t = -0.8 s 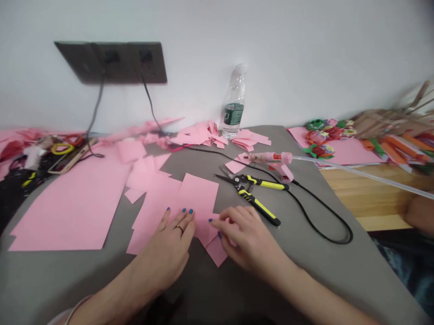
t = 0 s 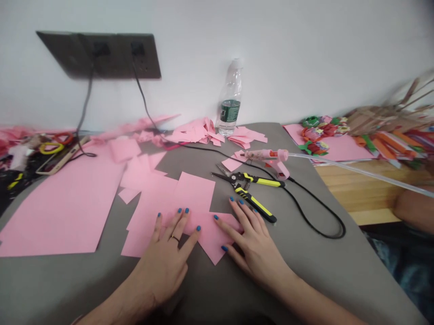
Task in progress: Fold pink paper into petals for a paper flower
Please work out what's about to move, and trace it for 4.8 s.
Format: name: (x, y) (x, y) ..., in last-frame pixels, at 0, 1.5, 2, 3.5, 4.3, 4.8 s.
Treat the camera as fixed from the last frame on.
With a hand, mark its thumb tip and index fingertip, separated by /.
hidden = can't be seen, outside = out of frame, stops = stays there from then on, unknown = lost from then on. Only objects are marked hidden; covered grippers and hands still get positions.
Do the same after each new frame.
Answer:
pink paper with diagonal fold: (213, 236) (212, 234) (211, 236) (204, 248) (217, 236) (207, 224)
left hand: (188, 258)/(199, 230) (175, 237)/(189, 219) (173, 230)/(186, 220) (180, 227)/(181, 236) (150, 231)/(144, 244) (192, 229)/(179, 246)
right hand: (226, 240)/(216, 220) (234, 235)/(225, 216) (218, 216)/(212, 211) (207, 228)/(203, 232) (230, 219)/(233, 232) (228, 202)/(222, 197)

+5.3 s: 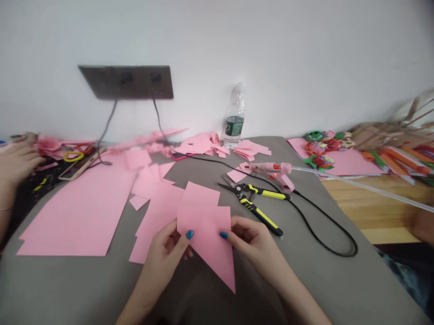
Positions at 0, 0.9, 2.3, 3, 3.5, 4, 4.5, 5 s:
pink paper with diagonal fold: (208, 237) (217, 261) (205, 272) (205, 280) (204, 280) (204, 281) (216, 249) (214, 249)
left hand: (195, 228)/(194, 239) (191, 246)/(191, 266) (206, 251)/(210, 260) (205, 250)/(193, 267) (205, 248)/(205, 263) (200, 250)/(200, 260) (193, 254)/(176, 271) (182, 248)/(160, 266)
right hand: (218, 231)/(216, 234) (224, 236)/(229, 242) (215, 249)/(213, 255) (213, 243)/(212, 248) (206, 239)/(210, 248) (204, 236)/(212, 247) (221, 215)/(228, 229) (227, 218)/(233, 233)

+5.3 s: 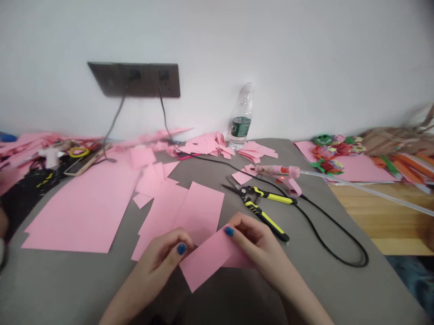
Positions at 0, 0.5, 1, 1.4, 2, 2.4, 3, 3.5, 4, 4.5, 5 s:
pink paper with diagonal fold: (212, 256) (210, 253) (215, 241) (213, 244) (219, 254) (217, 256) (219, 274) (208, 258) (202, 272) (202, 270) (198, 278)
left hand: (188, 239)/(183, 261) (200, 238)/(189, 258) (197, 256)/(203, 233) (199, 254)/(203, 235) (198, 241)/(200, 241) (190, 237)/(192, 251) (181, 259)/(194, 263) (195, 252)/(192, 264) (200, 251)/(182, 270) (199, 251)/(182, 269) (199, 238)/(188, 260)
right hand: (226, 225)/(229, 239) (218, 233)/(223, 244) (229, 223)/(227, 233) (213, 255)/(216, 212) (223, 232)/(220, 234) (223, 235)/(215, 233) (231, 243)/(226, 258) (213, 241)/(212, 234) (206, 250)/(206, 256) (209, 249)/(215, 264) (209, 253)/(219, 272)

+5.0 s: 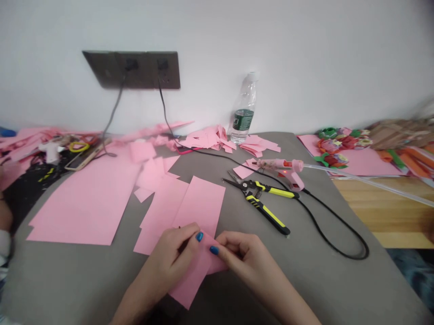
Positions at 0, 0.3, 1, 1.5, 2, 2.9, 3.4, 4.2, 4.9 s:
pink paper with diagonal fold: (199, 269) (196, 274) (201, 283) (212, 273) (212, 270) hidden hidden hidden hidden
small pink paper sheet: (201, 204) (201, 204) (201, 204) (201, 204) (201, 204) (198, 212) (219, 227) (214, 226) (211, 241)
left hand: (200, 231)/(189, 252) (203, 234)/(194, 252) (209, 246)/(195, 264) (207, 264)/(181, 276) (195, 264)/(170, 278) (164, 219)/(159, 235) (193, 232)/(193, 233) (200, 232)/(202, 234) (192, 226)/(185, 249)
right hand: (209, 245)/(220, 263) (206, 248)/(223, 265) (208, 249)/(218, 267) (220, 239)/(236, 265) (222, 236)/(239, 260) (218, 239)/(203, 223) (251, 225)/(240, 215) (233, 218)/(231, 223) (230, 227)/(224, 233)

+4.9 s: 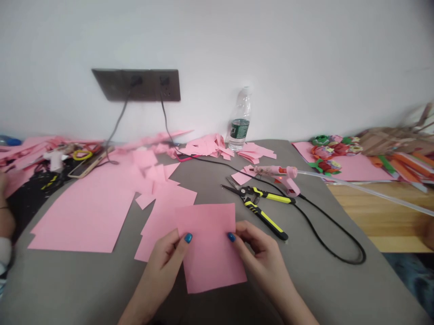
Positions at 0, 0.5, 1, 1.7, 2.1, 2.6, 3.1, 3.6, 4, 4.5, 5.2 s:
small pink paper sheet: (212, 246) (224, 231) (219, 238) (215, 241) (215, 241) (215, 242) (215, 242) (217, 234) stops
left hand: (193, 232)/(186, 255) (195, 240)/(202, 222) (195, 252)/(211, 232) (197, 253)/(205, 227) (190, 247)/(204, 238) (188, 245)/(203, 239) (191, 249)/(207, 245) stops
right hand: (230, 233)/(224, 239) (236, 218)/(239, 221) (234, 236)/(211, 222) (229, 256)/(208, 232) (229, 256)/(207, 234) (229, 255)/(207, 235) (227, 256)/(206, 234) (214, 246)/(203, 221) (215, 240)/(201, 215) stops

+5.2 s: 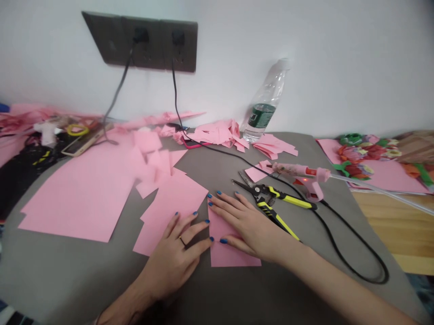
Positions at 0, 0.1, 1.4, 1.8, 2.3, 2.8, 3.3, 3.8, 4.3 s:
small pink paper sheet: (224, 233) (224, 233) (225, 232) (225, 233) (225, 232) (230, 236) stops
left hand: (193, 244)/(213, 242) (194, 245)/(214, 238) (197, 238)/(211, 239) (196, 239)/(212, 239) (202, 242)/(211, 245) (199, 241)/(213, 243) (198, 240)/(214, 239) (200, 234)/(212, 237) (197, 220)/(208, 220)
right hand: (220, 236)/(207, 207) (219, 237)/(207, 207) (223, 232)/(208, 206) (223, 232)/(208, 207) (220, 233)/(207, 208) (223, 221)/(212, 207) (218, 221)/(205, 206) (222, 222)/(210, 206) (222, 220)/(208, 201)

